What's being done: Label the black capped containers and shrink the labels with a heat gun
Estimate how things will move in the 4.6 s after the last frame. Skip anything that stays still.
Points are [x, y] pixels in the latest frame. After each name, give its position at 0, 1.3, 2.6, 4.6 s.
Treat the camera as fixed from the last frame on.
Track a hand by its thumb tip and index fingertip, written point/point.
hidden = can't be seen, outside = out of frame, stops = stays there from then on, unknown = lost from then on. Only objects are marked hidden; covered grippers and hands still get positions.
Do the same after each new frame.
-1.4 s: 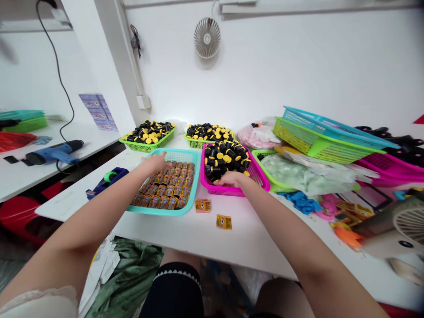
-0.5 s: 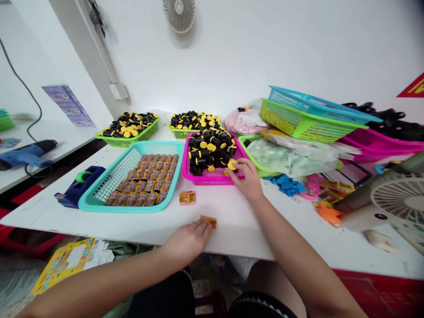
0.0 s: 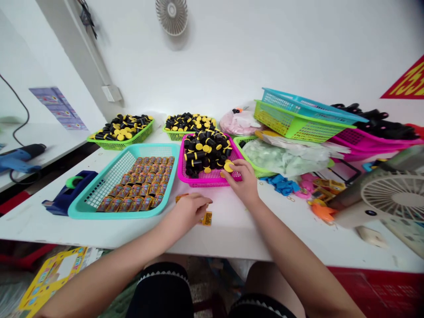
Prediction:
black container with yellow cap: [228, 166] [213, 182] [204, 190] hidden
yellow printed label sleeve: [206, 217] [209, 187] [207, 197] hidden
left hand: [205, 206]/[214, 205] [216, 192]/[206, 166] [214, 200]/[208, 174] unknown
right hand: [226, 172]/[230, 169] [218, 184]/[221, 184] [208, 202]/[201, 189] [220, 163]/[226, 158]

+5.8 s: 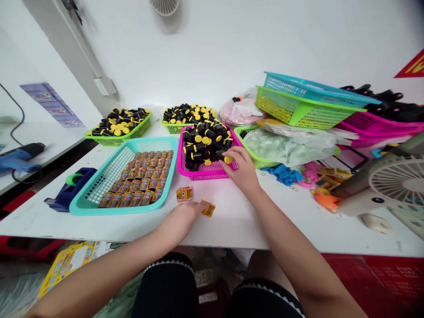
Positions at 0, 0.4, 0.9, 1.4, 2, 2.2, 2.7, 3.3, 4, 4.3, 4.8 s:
black container with yellow cap: [226, 159] [230, 154] [218, 165] [216, 169] [211, 176] [208, 180] [201, 183] [202, 181] [200, 183] [197, 184] hidden
yellow printed label sleeve: [207, 208] [215, 173] [215, 178] [212, 176] [213, 187] [212, 184] [203, 188] [205, 186] [202, 187] [199, 186] hidden
left hand: [200, 211]/[210, 210] [214, 175]/[213, 170] [207, 179]/[201, 161] [207, 179]/[200, 159] [212, 184]/[201, 160] [210, 180]/[194, 157] [212, 186]/[204, 164] [210, 187]/[201, 164] [210, 189]/[202, 164] [203, 187]/[198, 173] [163, 145]/[160, 142]
right hand: [223, 161]/[222, 155] [228, 156]/[232, 144] [223, 161]/[224, 156] [216, 170]/[218, 161] [218, 178]/[208, 172] [211, 193]/[202, 175] [204, 193]/[200, 181] [201, 190]/[198, 180] [202, 194]/[197, 182] [202, 193]/[197, 177] [189, 174]/[194, 174]

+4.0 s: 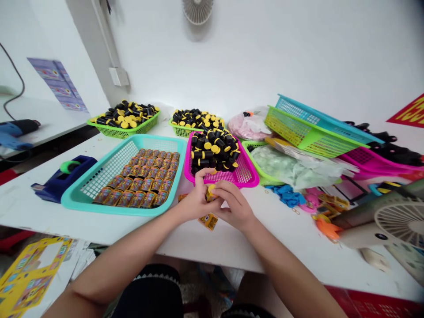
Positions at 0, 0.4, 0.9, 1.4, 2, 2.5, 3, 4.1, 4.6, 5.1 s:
black container with yellow cap: hidden hidden hidden [217, 170] [260, 161] [244, 168] [244, 168] [227, 178] [222, 190] [211, 192]
yellow printed label sleeve: hidden hidden hidden hidden [210, 261] [214, 225] [209, 223] hidden [221, 197] [210, 197]
left hand: [221, 201]/[216, 174] [215, 198]/[212, 183] [173, 146]/[170, 143] [181, 152]/[175, 143] [207, 296]/[220, 283] [209, 217]/[209, 221] [211, 222]/[221, 214] unknown
right hand: [211, 205]/[211, 192] [211, 204]/[213, 187] [195, 181]/[200, 182] [220, 173]/[215, 167] [264, 168]/[265, 157] [247, 170]/[249, 161] [247, 171]/[249, 161] [229, 182]/[235, 181] [230, 188]/[227, 188] [211, 204]/[211, 189]

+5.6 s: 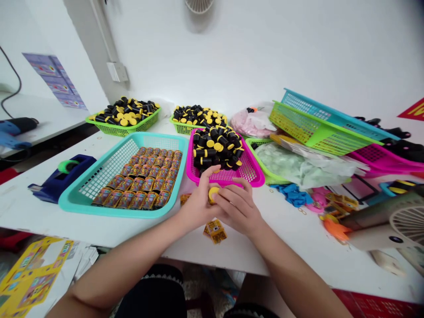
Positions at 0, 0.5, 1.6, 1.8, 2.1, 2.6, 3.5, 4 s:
black container with yellow cap: [214, 194] [164, 147] hidden hidden hidden hidden hidden hidden
black container with yellow cap: hidden hidden hidden hidden [205, 171] [257, 162] [230, 182] [221, 184]
yellow printed label sleeve: [213, 201] [163, 151] hidden hidden hidden hidden hidden hidden
yellow printed label sleeve: [209, 231] [209, 231] [211, 232] [211, 232] [214, 249] [235, 180] [223, 187] [218, 188]
yellow printed label sleeve: [217, 231] [217, 231] [215, 233] [214, 233] [215, 250] [210, 255] stops
left hand: [222, 204]/[221, 169] [177, 152]/[170, 146] [228, 265]/[227, 232] [216, 279]/[221, 254] [209, 273]/[222, 259] [232, 183]/[227, 159] [236, 192]/[210, 158] [234, 192]/[209, 162]
right hand: [214, 207]/[211, 201] [222, 190]/[221, 188] [195, 170]/[200, 172] [197, 177]/[200, 178] [204, 173]/[203, 172] [262, 165]/[268, 169] [237, 185]/[249, 190] [220, 197]/[222, 181]

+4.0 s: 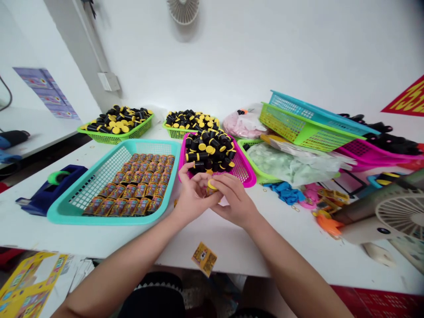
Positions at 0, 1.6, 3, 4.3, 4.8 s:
black container with yellow cap: [211, 186] [207, 202] hidden hidden hidden
yellow printed label sleeve: [207, 191] [204, 207] hidden hidden hidden
yellow printed label sleeve: [204, 259] [204, 259] [204, 259] [215, 192] [212, 190]
left hand: [223, 194]/[198, 166] [222, 215]/[218, 174] unknown
right hand: [210, 200]/[210, 184] [207, 218]/[208, 202] unknown

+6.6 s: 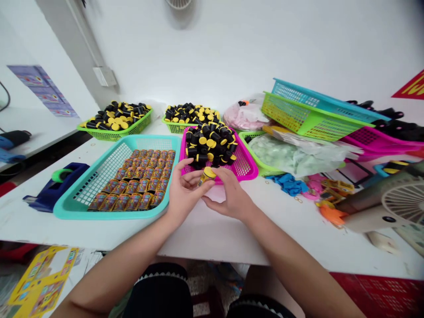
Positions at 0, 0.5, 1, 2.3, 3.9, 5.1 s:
black container with yellow cap: [207, 177] [206, 191] [208, 191] hidden hidden hidden
black container with yellow cap: hidden hidden hidden hidden [240, 169] [218, 181]
yellow printed label sleeve: [205, 180] [206, 197] [207, 196] hidden hidden hidden
stack of orange label sleeves: [181, 198] [181, 198] hidden hidden [206, 221] [206, 221]
orange printed label sleeve: hidden hidden hidden hidden [224, 186] [214, 183]
left hand: [215, 183]/[194, 161] [220, 200]/[210, 168] [218, 199]/[209, 184] unknown
right hand: [209, 193]/[214, 170] [208, 204]/[207, 188] [211, 203]/[213, 193] [207, 177]/[203, 175] [245, 168]/[238, 156] [233, 174]/[233, 186]

